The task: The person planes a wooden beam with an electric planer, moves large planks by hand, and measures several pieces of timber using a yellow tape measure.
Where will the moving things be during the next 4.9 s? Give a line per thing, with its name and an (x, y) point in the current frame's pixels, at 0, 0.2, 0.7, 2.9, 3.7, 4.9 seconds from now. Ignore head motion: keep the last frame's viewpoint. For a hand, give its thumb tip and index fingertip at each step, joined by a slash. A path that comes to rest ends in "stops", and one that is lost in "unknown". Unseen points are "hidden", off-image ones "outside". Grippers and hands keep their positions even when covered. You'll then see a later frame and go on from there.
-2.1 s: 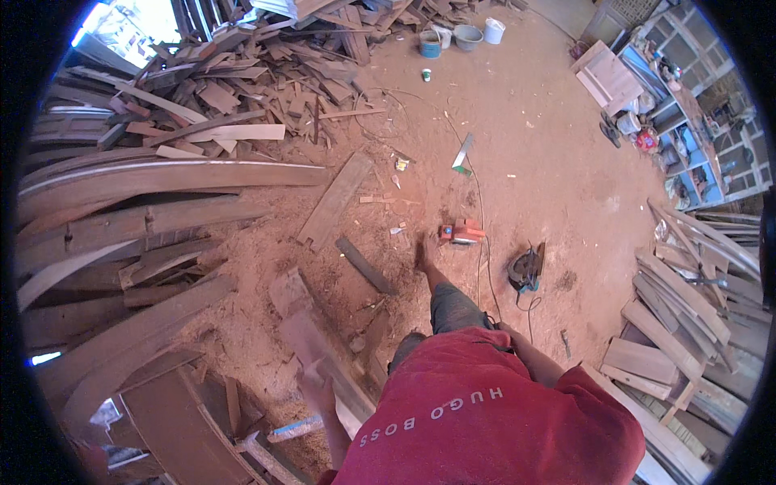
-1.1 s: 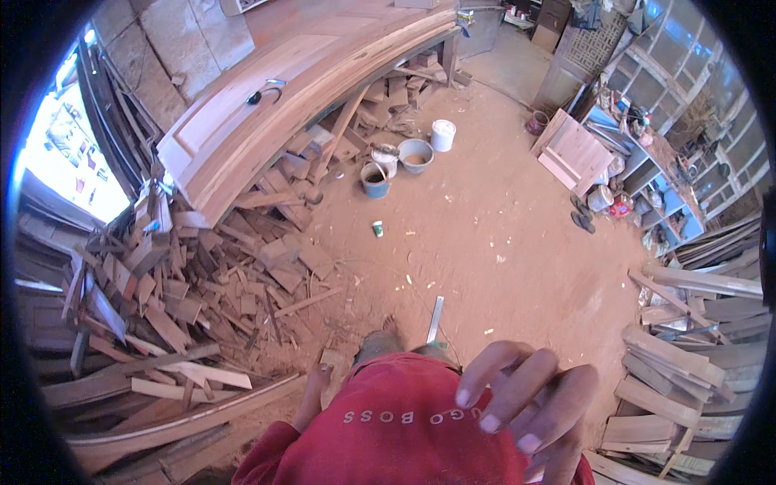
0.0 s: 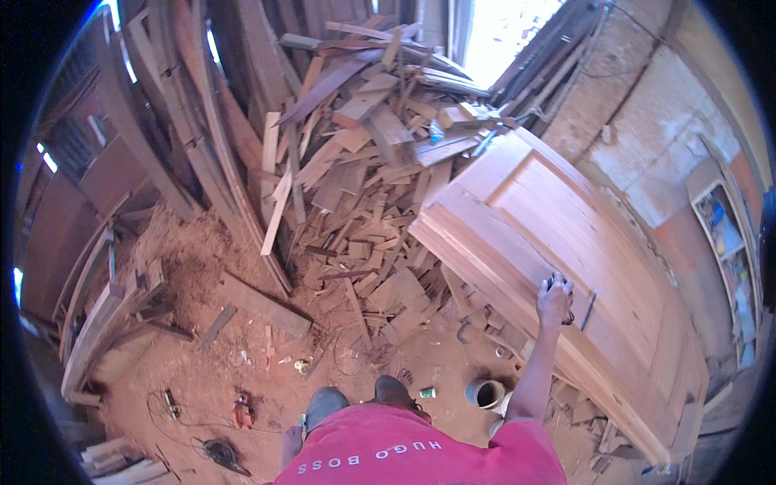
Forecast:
yellow tape measure with black case: (557, 285) (462, 277) (225, 420) (95, 390) (90, 373) (89, 385)
left hand: (291, 423)/(293, 428) (277, 417)/(281, 418) (217, 426)/(219, 425) (92, 389)/(96, 392) (89, 372)/(93, 378) (86, 383)/(90, 389)
right hand: (540, 280)/(555, 272) (466, 271)/(462, 257) (218, 428)/(210, 410) (81, 330)/(82, 328) (84, 342)/(87, 341) (80, 343)/(84, 343)

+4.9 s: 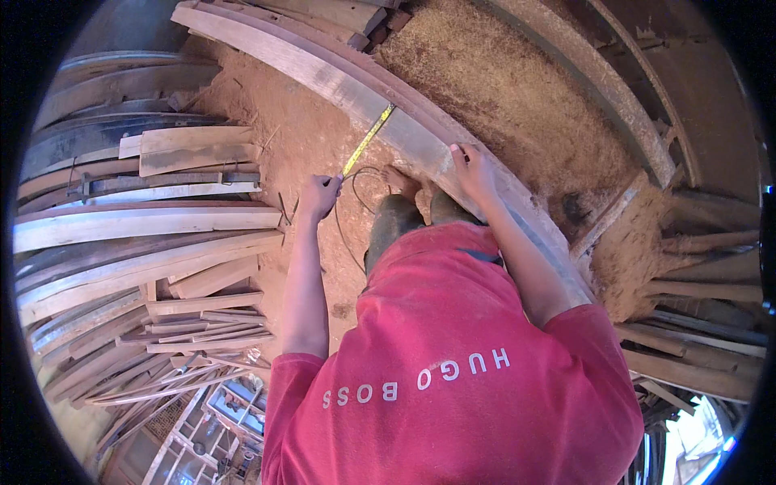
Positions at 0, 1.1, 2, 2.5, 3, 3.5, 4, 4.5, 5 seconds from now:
yellow tape measure with black case: (339, 178) (335, 174) (307, 156) (305, 149) (294, 142) (301, 193) (315, 234) (316, 210) (313, 208)
long beam with weathered grey face: (406, 136) (406, 136) (406, 136) (406, 136) (403, 129) (417, 99) (441, 84) (446, 83) (424, 108)
left hand: (340, 176)/(338, 190) (334, 171)/(332, 186) (310, 151)/(307, 167) (307, 143)/(306, 160) (296, 139)/(298, 152) (300, 188)/(309, 199) (311, 228)/(321, 237) (313, 207)/(320, 217) (311, 205)/(319, 216)
right hand: (453, 150)/(457, 149) (454, 145)/(465, 152) (455, 145)/(466, 153) (455, 147)/(466, 155) (429, 173)/(451, 137) (458, 133)/(476, 110) (467, 102)/(488, 105) (459, 133)/(483, 92) (441, 152)/(460, 126)

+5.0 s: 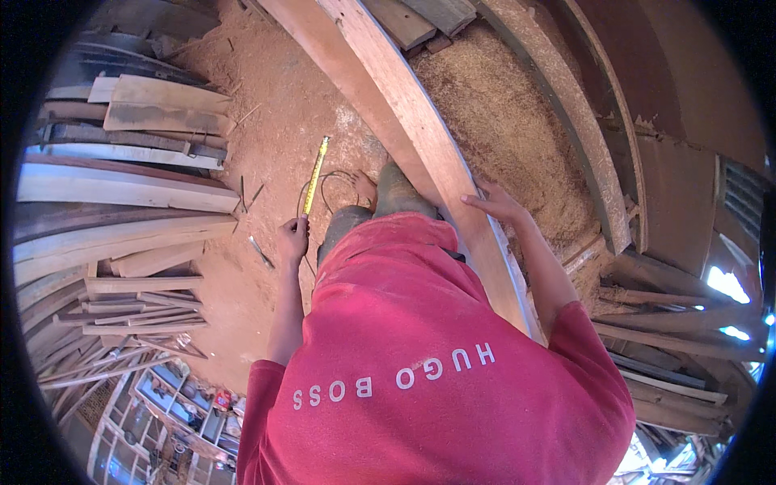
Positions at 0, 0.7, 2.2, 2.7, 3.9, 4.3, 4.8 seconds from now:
yellow tape measure with black case: (303, 218) (359, 137) (349, 155) (350, 151) (335, 125) (298, 60) (294, 58)
long beam with weathered grey face: (424, 133) (446, 133) (457, 145) (466, 156) (451, 153) (421, 87) (398, 60)
left hand: (303, 215)/(307, 226) (361, 136)/(347, 151) (355, 152)/(345, 167) (356, 148)/(345, 162) (340, 122)/(331, 137) (304, 57)/(295, 71) (298, 55)/(289, 67)
right hand: (462, 203)/(475, 176) (452, 205)/(479, 186) (450, 203)/(481, 182) (464, 199)/(493, 177) (539, 281)/(536, 282) (500, 200)/(503, 201) (478, 172)/(481, 177)

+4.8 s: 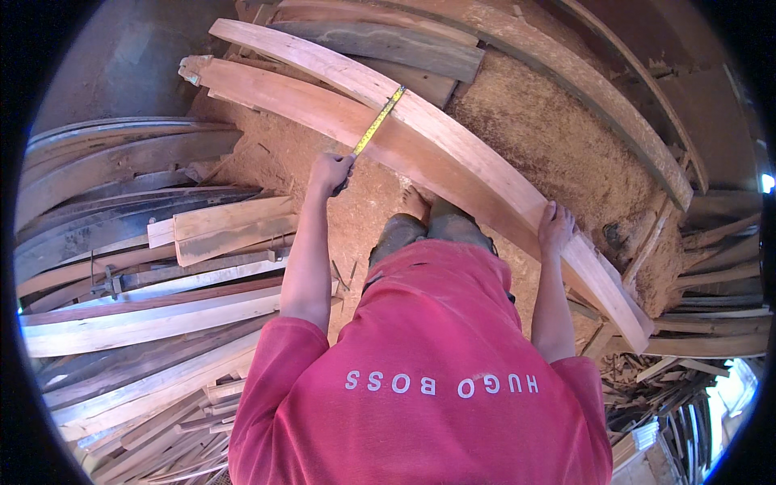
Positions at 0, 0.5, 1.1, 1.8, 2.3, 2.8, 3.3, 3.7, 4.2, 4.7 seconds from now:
yellow tape measure with black case: (348, 162) (347, 164) (347, 165) (314, 193) (339, 246) (351, 232) (334, 231) (244, 274) (219, 270) (206, 204)
long beam with weathered grey face: (449, 137) (443, 132) (445, 132) (419, 142) (399, 142) (368, 111) (301, 109) (343, 30) stops
left hand: (351, 158)/(348, 172) (353, 156)/(350, 171) (354, 156)/(351, 171) (316, 188)/(320, 202) (339, 242)/(342, 252) (353, 230)/(353, 236) (320, 218)/(326, 219) (241, 273)/(247, 274) (227, 288)/(233, 288) (183, 376)/(191, 397)
right hand: (551, 203)/(554, 204) (552, 202)/(557, 206) (507, 159)/(521, 152) (458, 201)/(485, 163) (457, 213)/(465, 165) (505, 226)/(505, 188) (391, 183)/(390, 164) (242, 285)/(234, 277) (219, 274)/(222, 274) (205, 210)/(209, 207)

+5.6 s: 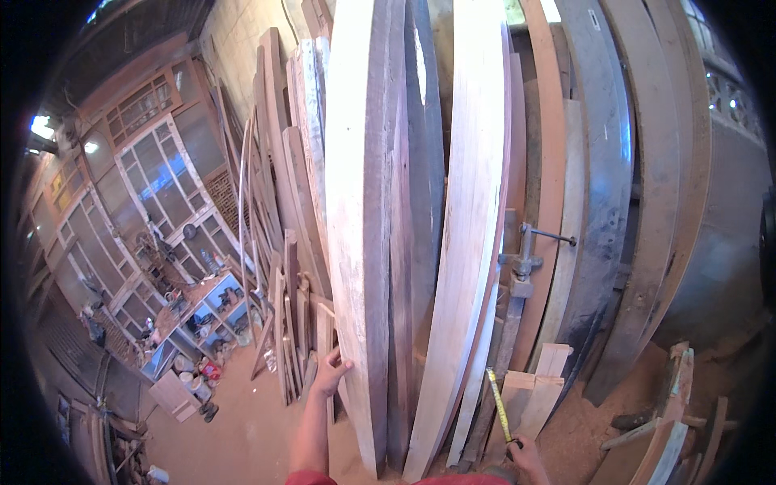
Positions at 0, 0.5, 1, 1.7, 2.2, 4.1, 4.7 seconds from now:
yellow tape measure with black case: (513, 446) (460, 417) (444, 411) (457, 413) (460, 408) (473, 427) (453, 435)
long pale timber with mortise slot: (359, 218) (344, 314) (344, 368) (354, 363) (351, 369) (328, 334) (356, 341)
left hand: (354, 365)/(349, 348) (358, 358)/(354, 341) (361, 383)/(361, 378) (388, 389)/(354, 381) (387, 390)/(352, 382) (366, 371)/(324, 345) (352, 391)/(349, 370)
right hand: (508, 446)/(509, 442) (450, 423)/(454, 402) (435, 414)/(439, 396) (449, 413)/(450, 397) (450, 408)/(453, 393) (465, 428)/(468, 416) (445, 436)/(449, 424)

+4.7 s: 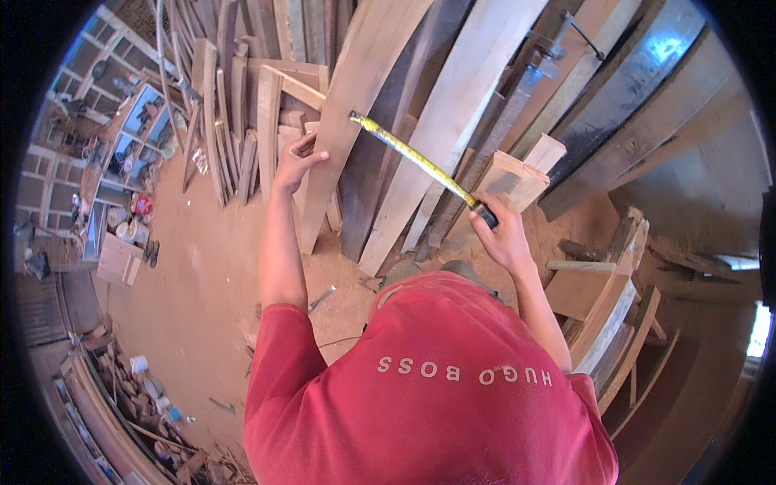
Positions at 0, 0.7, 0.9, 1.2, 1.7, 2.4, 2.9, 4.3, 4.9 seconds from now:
yellow tape measure with black case: (484, 215) (455, 177) (466, 175) (482, 176) (497, 186) (504, 202) (528, 232) (525, 236) (520, 220)
long pale timber with mortise slot: (361, 73) (345, 97) (377, 35) (379, 34) (330, 126) (392, 4) outside outside outside
wide dark brown plank: (398, 109) (398, 109) (398, 109) (398, 109) (398, 109) (398, 109) (398, 109) outside (405, 45)
left hand: (328, 157)/(320, 130) (320, 151)/(317, 139) (326, 145)/(322, 134) (324, 147)/(309, 133) (368, 145)/(330, 125) (368, 102)/(325, 78) (344, 109)/(303, 83) (417, 60)/(360, 16) (376, 66)/(344, 15)
right hand: (475, 216)/(476, 199) (444, 181)/(450, 161) (459, 178)/(466, 159) (471, 178)/(472, 161) (492, 173)/(490, 158) (493, 197)/(495, 187) (521, 230)/(526, 222) (519, 232)/(525, 224) (515, 216)/(518, 205)

